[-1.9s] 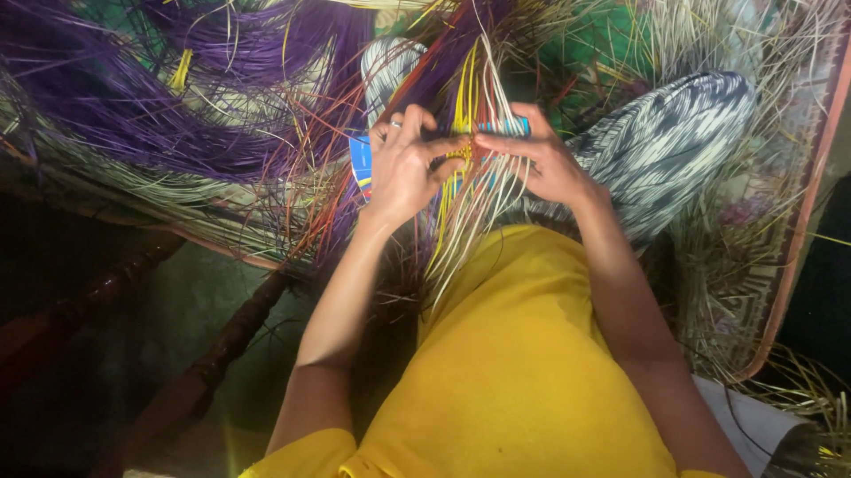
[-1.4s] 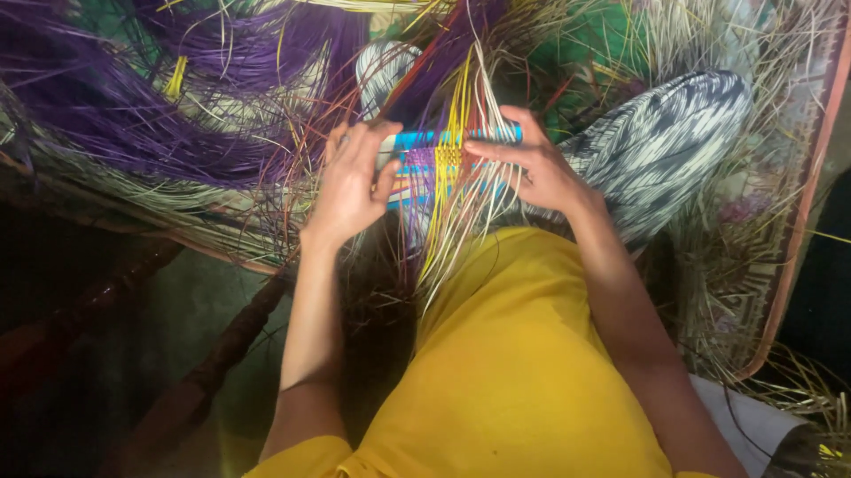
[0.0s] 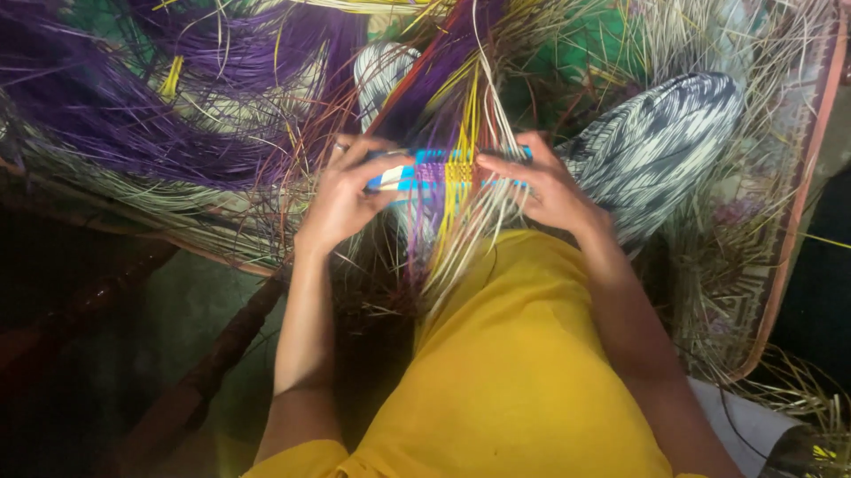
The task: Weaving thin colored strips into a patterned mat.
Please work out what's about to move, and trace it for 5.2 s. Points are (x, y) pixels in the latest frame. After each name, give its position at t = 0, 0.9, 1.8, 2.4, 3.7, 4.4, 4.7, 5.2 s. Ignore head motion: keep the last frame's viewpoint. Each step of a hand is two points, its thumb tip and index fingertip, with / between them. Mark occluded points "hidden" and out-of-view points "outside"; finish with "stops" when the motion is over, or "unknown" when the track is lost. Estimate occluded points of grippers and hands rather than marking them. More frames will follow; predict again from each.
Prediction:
blue book with colorful cover: (436, 173) (441, 198) stops
multicolored woven piece with loose ends: (464, 171) (458, 163) (475, 171) (495, 182) (485, 182) stops
thin cream strip: hidden hidden hidden hidden hidden (438, 98) (445, 72) (459, 101)
left hand: (401, 192)/(411, 165) (396, 180)/(395, 148) (475, 123)/(434, 134) (485, 196)/(482, 168) (413, 120)/(417, 108) (424, 114)/(431, 106) (425, 98)/(434, 81) (420, 118)/(426, 107)
right hand: (506, 184)/(485, 164) (497, 164)/(516, 86) (515, 144)/(541, 173) (521, 137)/(497, 123) (533, 109)/(566, 60) (535, 107)/(549, 80) (469, 105)/(465, 87) (487, 93)/(478, 92)

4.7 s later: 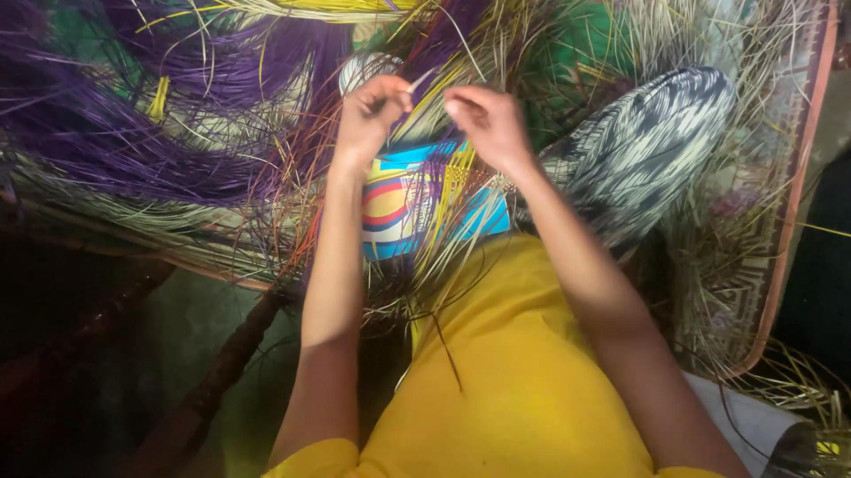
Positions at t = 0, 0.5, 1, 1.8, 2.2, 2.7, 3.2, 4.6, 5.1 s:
multicolored woven piece with loose ends: (465, 178) (465, 178) (465, 178) (465, 178) (465, 178) (465, 178) (464, 180) (473, 201) (487, 187)
thin cream strip: (423, 80) (439, 107) (447, 103) (455, 85) (420, 135) (418, 140) (441, 137) (487, 148) (477, 172)
left hand: (406, 106)/(413, 89) (402, 125)/(407, 114) (367, 136)/(372, 125) (403, 73)/(407, 85) (418, 135)/(418, 124) (396, 174)/(398, 171) (423, 182)/(429, 180) (445, 203)/(445, 199) (461, 181)/(461, 181)
right hand: (449, 110)/(444, 93) (465, 97)/(457, 97) (501, 78)/(493, 78) (496, 89)/(489, 80) (436, 134)/(422, 122) (447, 106)/(449, 84) (450, 172)/(445, 161) (554, 71)/(549, 75) (497, 137)/(493, 120)

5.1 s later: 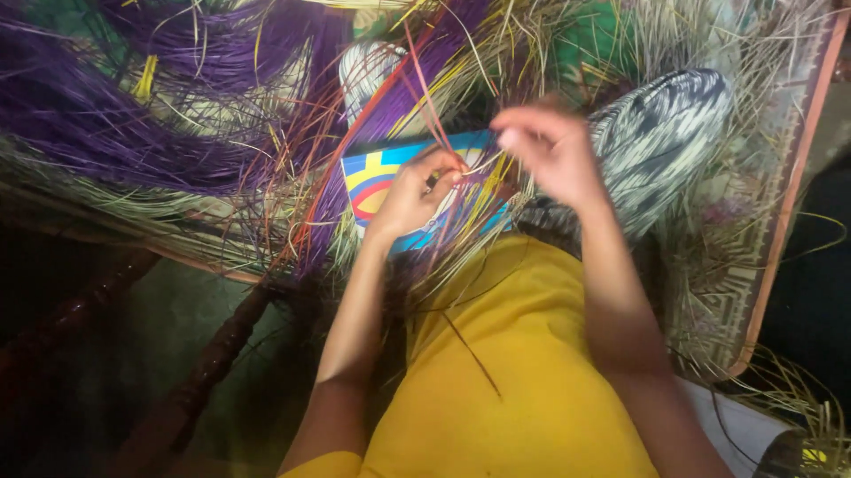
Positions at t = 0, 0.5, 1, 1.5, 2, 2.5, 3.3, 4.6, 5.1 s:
multicolored woven piece with loose ends: (489, 183) (507, 184) (491, 178) (501, 178) (502, 179) (493, 181) (497, 184) stops
thin cream strip: (479, 167) (481, 173) (479, 154) (488, 157) (488, 156) (488, 149) hidden hidden hidden
left hand: (462, 176)/(462, 175) (478, 174)/(480, 167) (472, 162)/(465, 141) (474, 166)/(478, 151) (470, 167)/(482, 161) (465, 162)/(477, 161) (471, 165)/(479, 159) (464, 167)/(468, 164) (481, 162)/(479, 167)
right hand: (501, 132)/(498, 114) (498, 163)/(500, 163) (494, 168)/(487, 154) (506, 160)/(500, 151) (498, 158)/(491, 150) (487, 169)/(483, 151) (478, 154)/(482, 150) (487, 175)/(480, 180) (485, 163)/(471, 172)

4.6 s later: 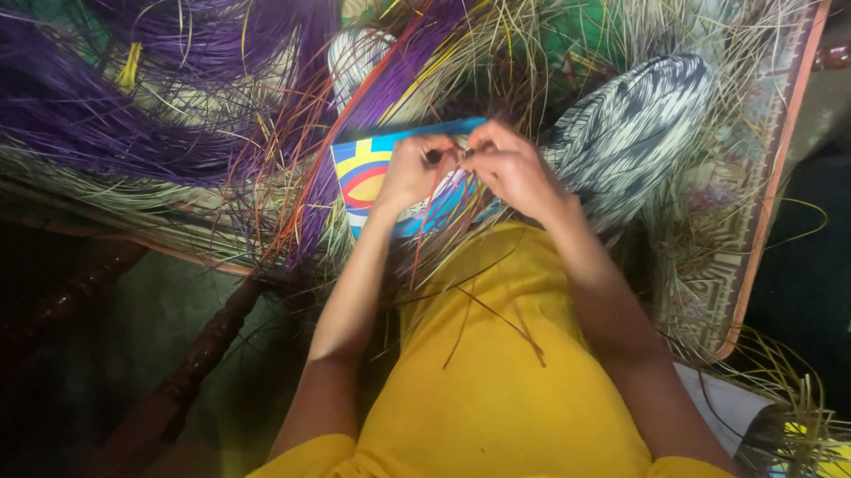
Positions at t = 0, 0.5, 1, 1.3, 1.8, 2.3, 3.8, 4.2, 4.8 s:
multicolored woven piece with loose ends: (483, 178) (486, 179) (496, 172) (496, 174) (500, 173) (497, 173) (490, 171) stops
left hand: (455, 160)/(458, 157) (471, 154)/(469, 160) (467, 161)/(469, 153) (473, 165)/(472, 151) (473, 169)/(475, 164) (479, 160)/(472, 153) (461, 148)/(466, 145) stops
right hand: (477, 168)/(471, 173) (475, 155)/(462, 164) (479, 143)/(472, 135) (481, 158)/(475, 141) (494, 153)/(490, 149) (487, 152)/(486, 148) (475, 153)/(472, 156) (477, 154)/(473, 155) (473, 140)/(466, 137)

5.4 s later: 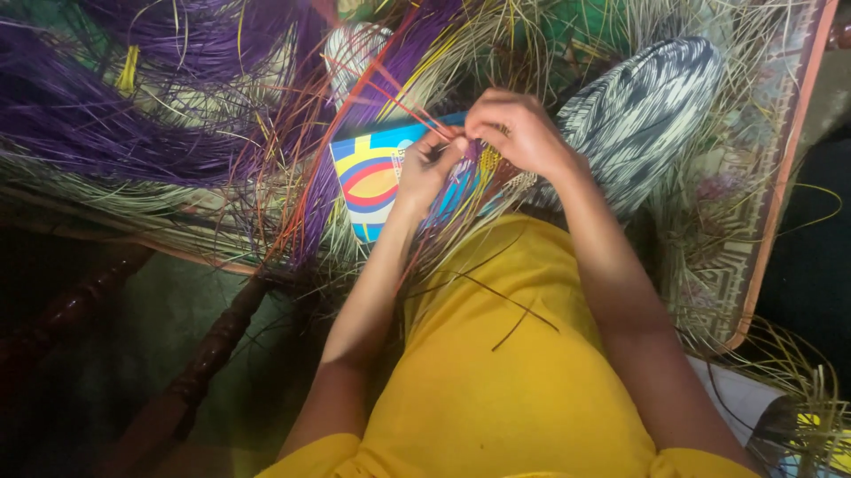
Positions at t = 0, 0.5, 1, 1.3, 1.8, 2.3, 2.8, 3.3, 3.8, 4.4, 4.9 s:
left hand: (464, 146)/(464, 134) (469, 152)/(467, 138) (473, 142)/(447, 107) (474, 146)/(451, 132) (464, 153)/(455, 147) (452, 156)/(456, 148) (444, 152)/(459, 144) (468, 156)/(463, 148) (459, 161)/(463, 142) (446, 166)/(445, 170) (444, 165)/(436, 170)
right hand: (470, 131)/(471, 134) (460, 126)/(451, 104) (470, 143)/(472, 135) (474, 127)/(476, 124) (468, 126)/(470, 126) (473, 126)/(474, 129) (469, 128)/(471, 130) (462, 140)/(462, 139) (444, 133)/(444, 82) (520, 74)/(517, 65) (470, 121)/(472, 112)

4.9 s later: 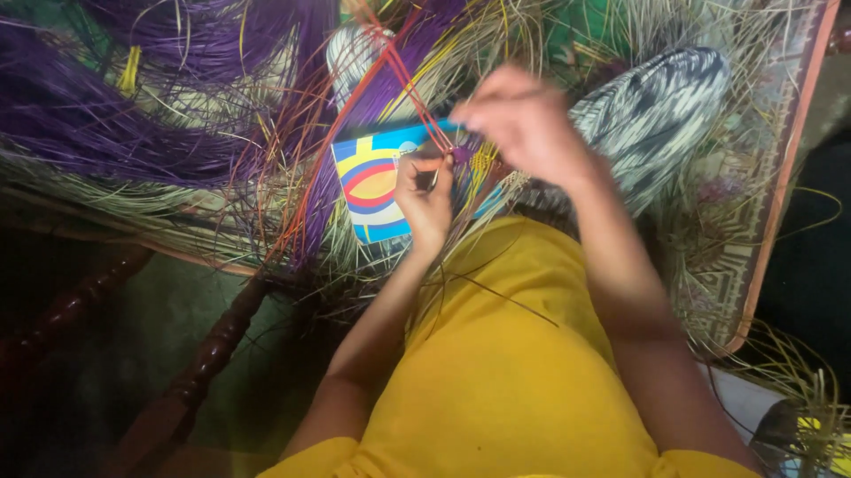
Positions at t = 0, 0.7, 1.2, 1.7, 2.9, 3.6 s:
multicolored woven piece with loose ends: (483, 163) (465, 171) (472, 165) (459, 163) (492, 175) (492, 179)
left hand: (449, 164)/(441, 169) (442, 157)/(435, 160) (435, 153)/(431, 155) (426, 149)/(419, 147) (476, 182)/(458, 168) (430, 108)/(409, 103)
right hand: (476, 120)/(477, 110) (445, 154)/(433, 135) (496, 171)/(494, 170) (462, 158)/(456, 148) (476, 139)/(467, 143) (507, 110)/(487, 81)

